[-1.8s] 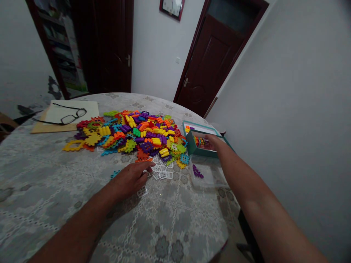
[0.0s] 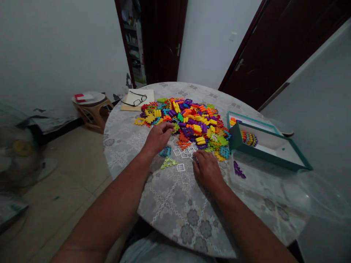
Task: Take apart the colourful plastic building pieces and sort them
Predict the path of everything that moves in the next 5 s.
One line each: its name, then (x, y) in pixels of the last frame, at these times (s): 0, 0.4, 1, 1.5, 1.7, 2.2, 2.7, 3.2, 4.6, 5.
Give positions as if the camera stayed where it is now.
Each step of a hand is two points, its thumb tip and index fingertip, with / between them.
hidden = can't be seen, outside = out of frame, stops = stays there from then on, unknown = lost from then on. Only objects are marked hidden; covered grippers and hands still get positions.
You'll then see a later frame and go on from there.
green triangular piece: (168, 163) (168, 163) (189, 149) (192, 148) (192, 152) (192, 158) (193, 160) (193, 156) (237, 163) (237, 163)
orange triangular piece: (183, 143) (183, 143) (183, 143) (183, 143) (183, 143) (183, 143) (191, 147) (198, 150) (245, 165) (245, 165)
blue square piece: (166, 152) (167, 153) (177, 150) (184, 147) (186, 147) hidden hidden hidden (182, 134) (180, 133)
left hand: (173, 129)/(175, 127) (167, 168)/(170, 147) (182, 147)/(183, 144) (186, 151)/(185, 149) (185, 150)/(182, 149) (186, 147)/(190, 143) (187, 143)/(187, 143) (195, 151)/(194, 155) (181, 140)/(184, 132) (182, 139)/(185, 138)
right hand: (195, 160)/(192, 155) (193, 161)/(190, 155) (192, 162)/(189, 158) (195, 156)/(193, 147) (195, 155)/(192, 155) (196, 159)/(192, 157) (197, 160)/(193, 158) (201, 157)/(197, 155) (206, 157)/(201, 144) (194, 150)/(194, 139)

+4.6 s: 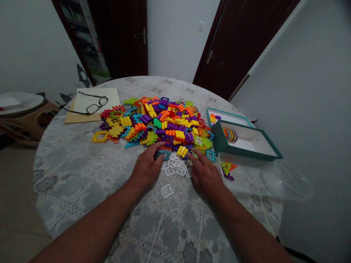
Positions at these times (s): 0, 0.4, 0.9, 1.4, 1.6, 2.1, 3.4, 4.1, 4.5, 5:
yellow ridged block: (183, 152) (182, 151) (185, 151) (179, 138) (181, 147) (185, 152) (226, 107) hidden hidden hidden
purple ridged block: hidden hidden hidden hidden hidden hidden (187, 146) (187, 145) (198, 137) hidden
left hand: (162, 155)/(165, 144) (164, 154)/(167, 151) (163, 153)/(166, 150) (163, 152)/(166, 150) (163, 152)/(166, 150) (163, 152)/(166, 150) (163, 149)/(165, 149) (161, 147)/(163, 145) stops
right hand: (194, 168)/(187, 155) (180, 163)/(178, 150) (185, 155)/(180, 148) (178, 140)/(177, 136) (179, 149)/(178, 144) (181, 156)/(179, 146) (220, 113)/(224, 108) (186, 147)/(185, 142) (194, 142)/(190, 139) (184, 143)/(181, 137)

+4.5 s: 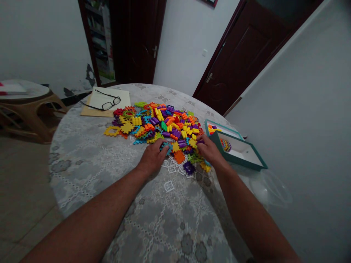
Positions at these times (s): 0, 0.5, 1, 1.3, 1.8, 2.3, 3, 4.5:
blue square piece: (166, 148) (166, 148) (166, 147) (166, 148) (166, 148) (167, 149) (167, 149) (177, 164)
purple ridged block: (182, 144) (182, 144) (181, 147) (179, 133) (181, 137) (215, 119) (213, 129) (213, 129)
left hand: (167, 146)/(169, 146) (167, 147)/(169, 146) (166, 147)/(168, 147) (166, 147)/(169, 146) (166, 148)/(169, 145) (167, 148)/(169, 148) (166, 150)/(169, 149) (176, 166)/(175, 165)
right hand: (195, 146)/(192, 143) (186, 146)/(183, 141) (180, 150)/(178, 143) (181, 138)/(178, 131) (181, 140)/(181, 136) (213, 122)/(215, 122) (213, 123)/(212, 120) (187, 167)/(182, 161)

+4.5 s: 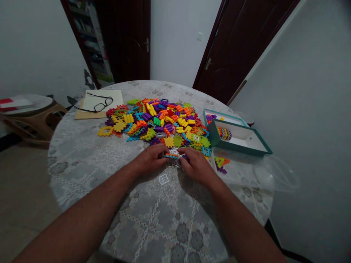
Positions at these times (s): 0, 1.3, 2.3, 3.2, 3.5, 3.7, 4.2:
yellow square piece: (169, 142) (169, 142) (169, 142) (171, 150) (172, 151) (173, 153) (171, 148)
green square piece: (178, 141) (178, 141) (178, 141) (178, 151) (170, 156) stops
left hand: (169, 159)/(169, 159) (169, 162)/(170, 160) (169, 164)/(170, 163) (169, 163)/(169, 161) (168, 162)/(168, 158) (168, 163)/(173, 154) (169, 163)/(177, 153)
right hand: (181, 160)/(176, 154) (183, 160)/(177, 154) (184, 154)/(184, 151) (182, 151)/(183, 152) (178, 157)/(177, 158) (178, 157)/(175, 158) (177, 160)/(171, 157)

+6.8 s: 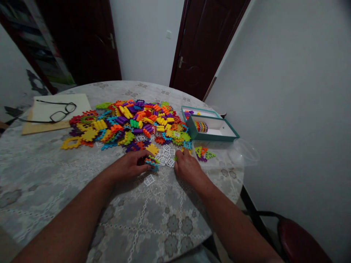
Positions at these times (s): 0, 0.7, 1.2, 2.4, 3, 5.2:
yellow square piece: (152, 150) (152, 150) (150, 152) (159, 156) (156, 155) hidden
green triangular piece: (178, 156) (199, 149) (210, 157) stops
left hand: (152, 167)/(154, 162) (149, 170)/(152, 163) (146, 173)/(150, 166) (150, 164)/(156, 153) (150, 165)/(157, 149) (146, 154)/(150, 150)
right hand: (178, 162)/(177, 157) (199, 151)/(196, 147) (172, 152)/(170, 147) (166, 158)/(159, 154) (154, 165)/(154, 156) unknown

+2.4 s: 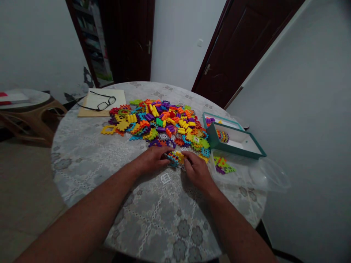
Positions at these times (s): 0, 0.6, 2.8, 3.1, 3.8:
left hand: (169, 162)/(176, 152) (168, 162)/(177, 149) (167, 151)/(171, 149) (145, 131)/(147, 126) (148, 140)/(144, 129)
right hand: (185, 160)/(179, 154) (173, 163)/(173, 155) unknown

